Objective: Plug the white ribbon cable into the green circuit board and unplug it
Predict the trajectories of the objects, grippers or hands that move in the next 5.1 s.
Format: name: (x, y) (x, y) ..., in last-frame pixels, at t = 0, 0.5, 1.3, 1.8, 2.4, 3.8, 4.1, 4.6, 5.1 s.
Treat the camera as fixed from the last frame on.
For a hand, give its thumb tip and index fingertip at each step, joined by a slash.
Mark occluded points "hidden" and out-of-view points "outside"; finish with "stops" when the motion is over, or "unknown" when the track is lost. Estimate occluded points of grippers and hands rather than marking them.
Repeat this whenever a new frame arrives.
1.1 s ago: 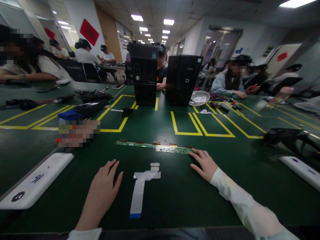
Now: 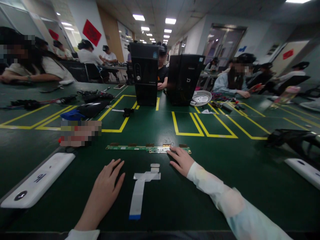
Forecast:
long green circuit board: (149, 148) (149, 149) (148, 148) (148, 148) (148, 146) (148, 149) (148, 149) (148, 150) (165, 157)
white ribbon cable: (139, 186) (140, 185) (152, 175) (152, 174) (151, 174) (151, 173) (151, 173) (151, 173) (172, 184)
left hand: (124, 176)/(124, 163) (157, 190)/(162, 170) (169, 179)/(169, 163) (168, 177)/(169, 163) (167, 175)/(169, 162) (154, 161)/(155, 155) (132, 175)/(132, 165) (121, 174)/(119, 164) (121, 174)/(120, 164)
right hand: (170, 162)/(167, 152) (171, 164)/(167, 154) (172, 163)/(167, 153) (172, 163)/(167, 153) (173, 158)/(167, 152) (174, 157)/(167, 153) (173, 158)/(167, 153) (162, 169)/(157, 157) (185, 182)/(178, 167)

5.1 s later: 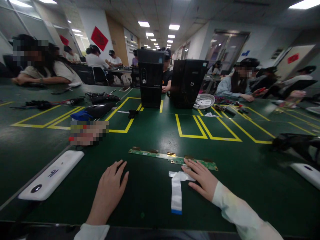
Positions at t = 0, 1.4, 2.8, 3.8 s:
long green circuit board: (170, 157) hidden (263, 159) (263, 159)
white ribbon cable: (176, 184) hidden (246, 160) (160, 178)

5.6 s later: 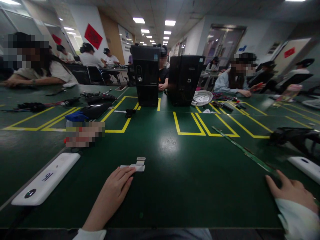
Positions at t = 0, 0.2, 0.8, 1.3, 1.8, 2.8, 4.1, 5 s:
long green circuit board: (247, 153) (239, 155) (195, 152) (175, 157) (155, 163) (152, 162) stops
white ribbon cable: (125, 175) (125, 175) (125, 176) (128, 180) (128, 184) (137, 193) (156, 192) (154, 191)
left hand: (132, 180)/(136, 169) (132, 180)/(136, 169) (133, 180)/(137, 170) (134, 184)/(141, 175) (135, 185)/(141, 177) (145, 191)/(152, 178) (169, 196)/(175, 180) (168, 194)/(173, 177)
right hand: (265, 174)/(276, 171) (264, 175)/(268, 173) (219, 174)/(217, 163) (202, 177)/(199, 165) (184, 184)/(179, 170) (177, 180)/(174, 167) stops

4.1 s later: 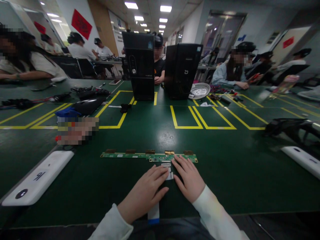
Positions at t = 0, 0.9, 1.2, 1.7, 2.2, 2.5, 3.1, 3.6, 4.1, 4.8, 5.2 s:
long green circuit board: (150, 156) (149, 154) (149, 154) (150, 154) (150, 154) (150, 154) (151, 154) (151, 154) (145, 156) (138, 158) (145, 155)
left hand: (166, 189)/(172, 173) (165, 187)/(170, 171) (165, 185)/(170, 171) (165, 186)/(171, 172) (165, 184)/(170, 171) (166, 183)/(169, 170) (166, 182)/(170, 170) (155, 177)/(162, 164) (119, 177)/(122, 166) (121, 173)/(124, 163) (122, 173)/(123, 162)
right hand: (176, 174)/(172, 161) (176, 174)/(172, 161) (176, 174)/(171, 161) (176, 174)/(171, 161) (176, 174)/(171, 161) (176, 174)/(171, 161) (177, 175)/(171, 162) (178, 174)/(171, 161) (177, 176)/(168, 166) (171, 179)/(163, 167) (173, 179)/(165, 165)

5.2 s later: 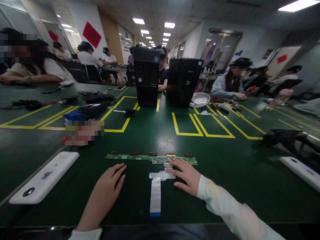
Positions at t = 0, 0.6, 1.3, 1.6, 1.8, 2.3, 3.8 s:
long green circuit board: (152, 158) (216, 161) (246, 158) (247, 148) (246, 146) (247, 142) (250, 144)
white ribbon cable: (156, 185) (207, 175) (228, 155) (231, 146) (231, 144) (232, 140) (176, 153)
right hand: (174, 184)/(167, 170) (228, 191)/(222, 176) (240, 169)/(244, 164) (242, 155)/(246, 155) (242, 151)/(246, 152) (244, 146)/(246, 147) (185, 153)/(180, 148)

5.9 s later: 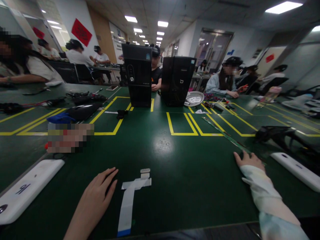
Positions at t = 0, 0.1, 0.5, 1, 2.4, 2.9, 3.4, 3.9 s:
long green circuit board: (233, 141) (232, 140) (216, 135) (191, 135) (137, 151) (137, 151) (140, 152) (144, 153)
white ribbon cable: (129, 193) (129, 193) (129, 193) (129, 193) (129, 193) (129, 193) (128, 194) (146, 182)
left hand: (115, 183)/(116, 171) (115, 183)/(116, 170) (116, 183)/(116, 170) (115, 182)/(116, 171) (116, 182)/(117, 170) (116, 182)/(116, 169) (140, 199)/(146, 179) (161, 188)/(163, 171)
right hand: (235, 151)/(244, 151) (234, 152)/(242, 151) (227, 150)/(231, 145) (211, 153)/(211, 144) (169, 164)/(166, 155) (167, 158)/(161, 153) (168, 163)/(162, 157) (171, 161)/(166, 157)

